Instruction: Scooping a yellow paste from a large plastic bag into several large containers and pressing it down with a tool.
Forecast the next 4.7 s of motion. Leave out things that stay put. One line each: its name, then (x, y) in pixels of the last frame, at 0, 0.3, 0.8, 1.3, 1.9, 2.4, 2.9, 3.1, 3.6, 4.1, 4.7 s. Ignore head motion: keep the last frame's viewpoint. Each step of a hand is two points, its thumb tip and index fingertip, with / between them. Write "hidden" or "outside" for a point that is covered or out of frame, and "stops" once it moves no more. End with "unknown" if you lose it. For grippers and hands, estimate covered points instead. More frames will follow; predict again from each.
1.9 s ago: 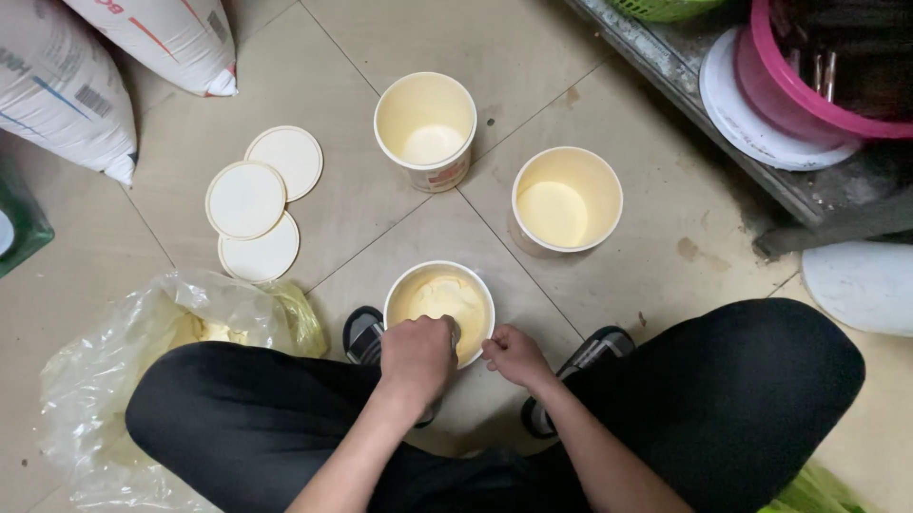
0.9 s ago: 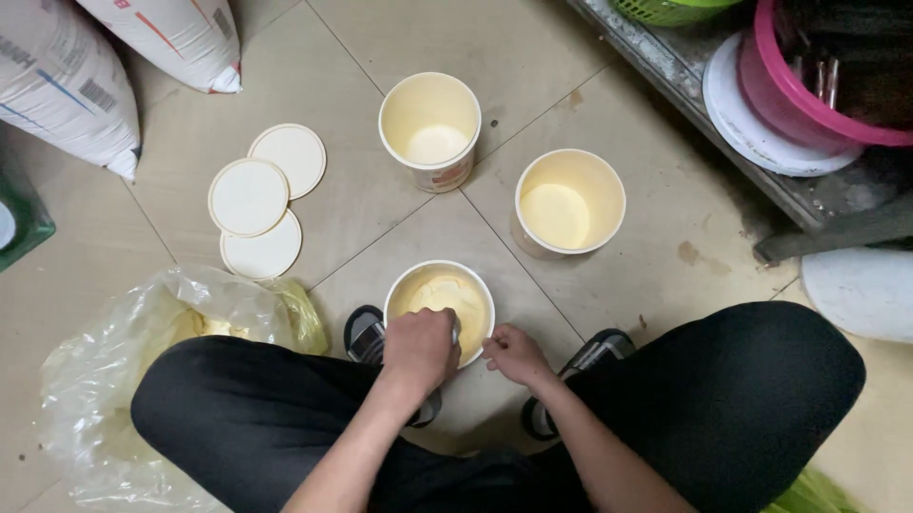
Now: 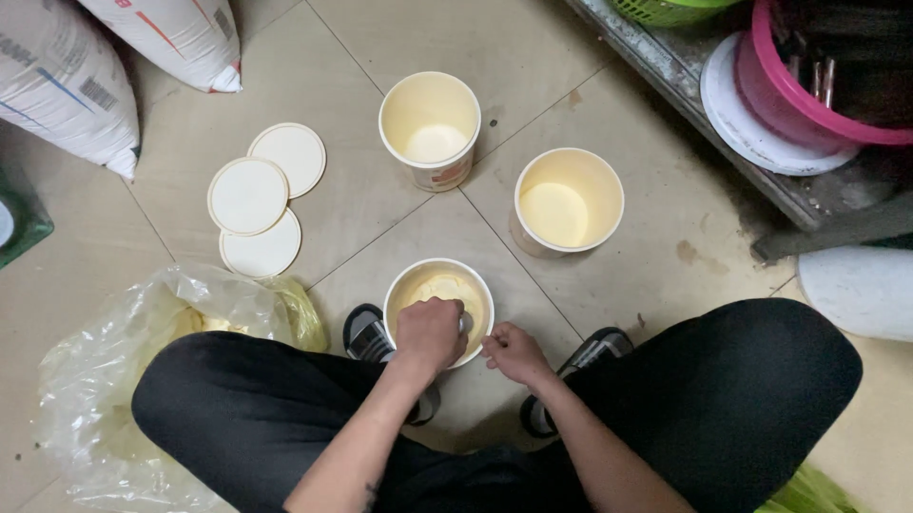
metal pressing tool: (464, 323) (471, 325) (475, 323) (475, 317) (465, 310) (464, 308) (462, 315) (467, 308) (464, 296) (459, 295) (455, 290)
left hand: (460, 333)/(458, 321) (468, 336)/(465, 323) (471, 329)/(468, 320) (473, 324)/(463, 312) (465, 318)/(458, 306) (461, 320)/(457, 307) (461, 323)/(458, 308) (469, 317)/(461, 306) (471, 303)/(460, 293) (462, 302)/(454, 290) (456, 295)/(449, 285)

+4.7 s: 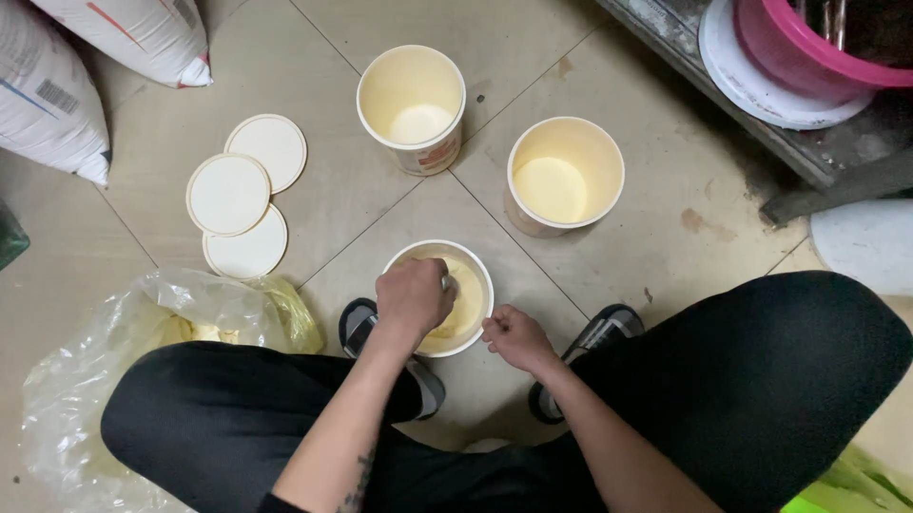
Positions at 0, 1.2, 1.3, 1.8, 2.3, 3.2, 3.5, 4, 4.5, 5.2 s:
metal pressing tool: (447, 284) (458, 280) (462, 287) (445, 291) (418, 303) (431, 303) (424, 295) (415, 287) (424, 291) (422, 307)
left hand: (448, 289)/(441, 278) (462, 283)/(450, 280) (465, 291)/(453, 284) (442, 306)/(437, 284) (427, 303)/(414, 294) (435, 304)/(423, 293) (429, 293)/(415, 279) (426, 288)/(411, 272) (434, 292)/(420, 281) (428, 309)/(417, 296)
right hand: (486, 322)/(488, 327) (486, 322)/(488, 324) (486, 323)/(488, 326) (485, 316)/(486, 318) (480, 319)/(488, 330) (484, 316)/(491, 326) (475, 332)/(483, 343) (482, 321)/(491, 334) (478, 323)/(486, 334) (524, 285)/(525, 290)

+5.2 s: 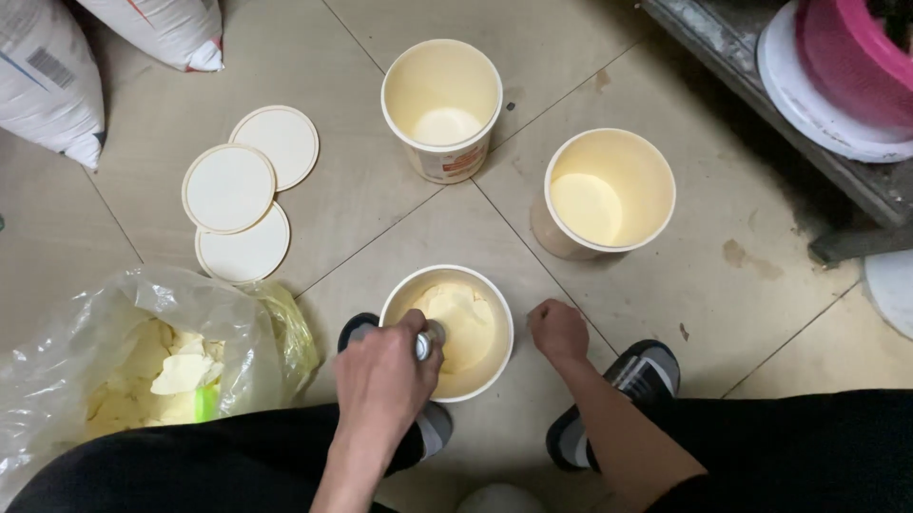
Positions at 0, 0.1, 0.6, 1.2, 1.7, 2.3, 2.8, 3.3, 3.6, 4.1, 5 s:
metal pressing tool: (427, 341) (426, 341) (415, 337) (415, 342) (397, 341) (434, 346) (420, 347) (476, 325) (476, 317) (472, 319) (463, 309)
left hand: (434, 344)/(422, 325) (435, 341)/(423, 327) (426, 336)/(415, 324) (425, 335)/(412, 328) (412, 343)/(392, 325) (451, 341)/(426, 334) (438, 342)/(419, 329) (489, 327)/(471, 310) (492, 318)/(475, 302) (490, 323)/(470, 307) (478, 313)/(461, 299)
right hand: (537, 310)/(538, 315) (525, 313)/(530, 316) (524, 309)/(531, 316) (494, 314)/(495, 316) (499, 305)/(517, 315) (512, 312)/(529, 319) (503, 315)/(517, 311) (514, 324)/(510, 314) stops

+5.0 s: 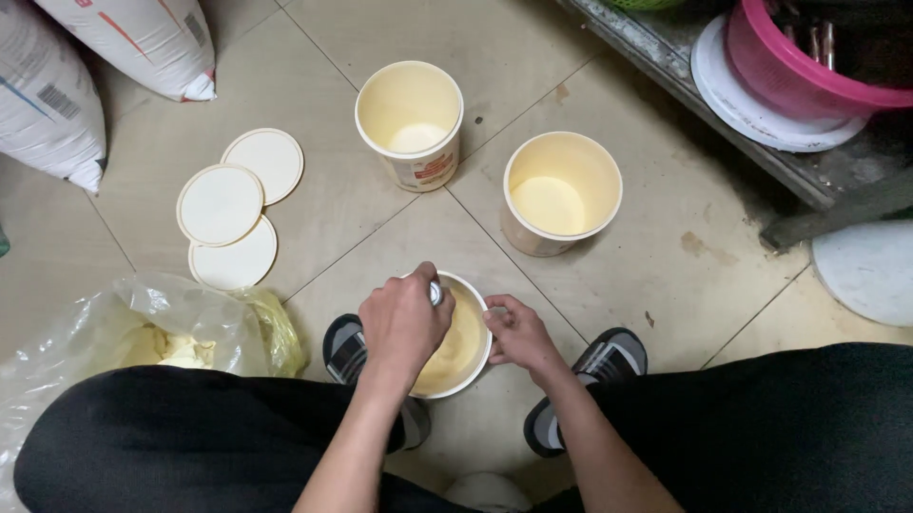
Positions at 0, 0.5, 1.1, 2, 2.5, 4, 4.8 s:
metal pressing tool: (435, 292) (449, 308) (448, 322) (446, 322) (447, 334) (441, 312) (449, 310)
left hand: (448, 294)/(433, 283) (460, 309)/(445, 294) (459, 322)/(445, 306) (460, 329)/(445, 312) (454, 339)/(438, 323) (439, 312)/(428, 310) (447, 306)/(434, 305)

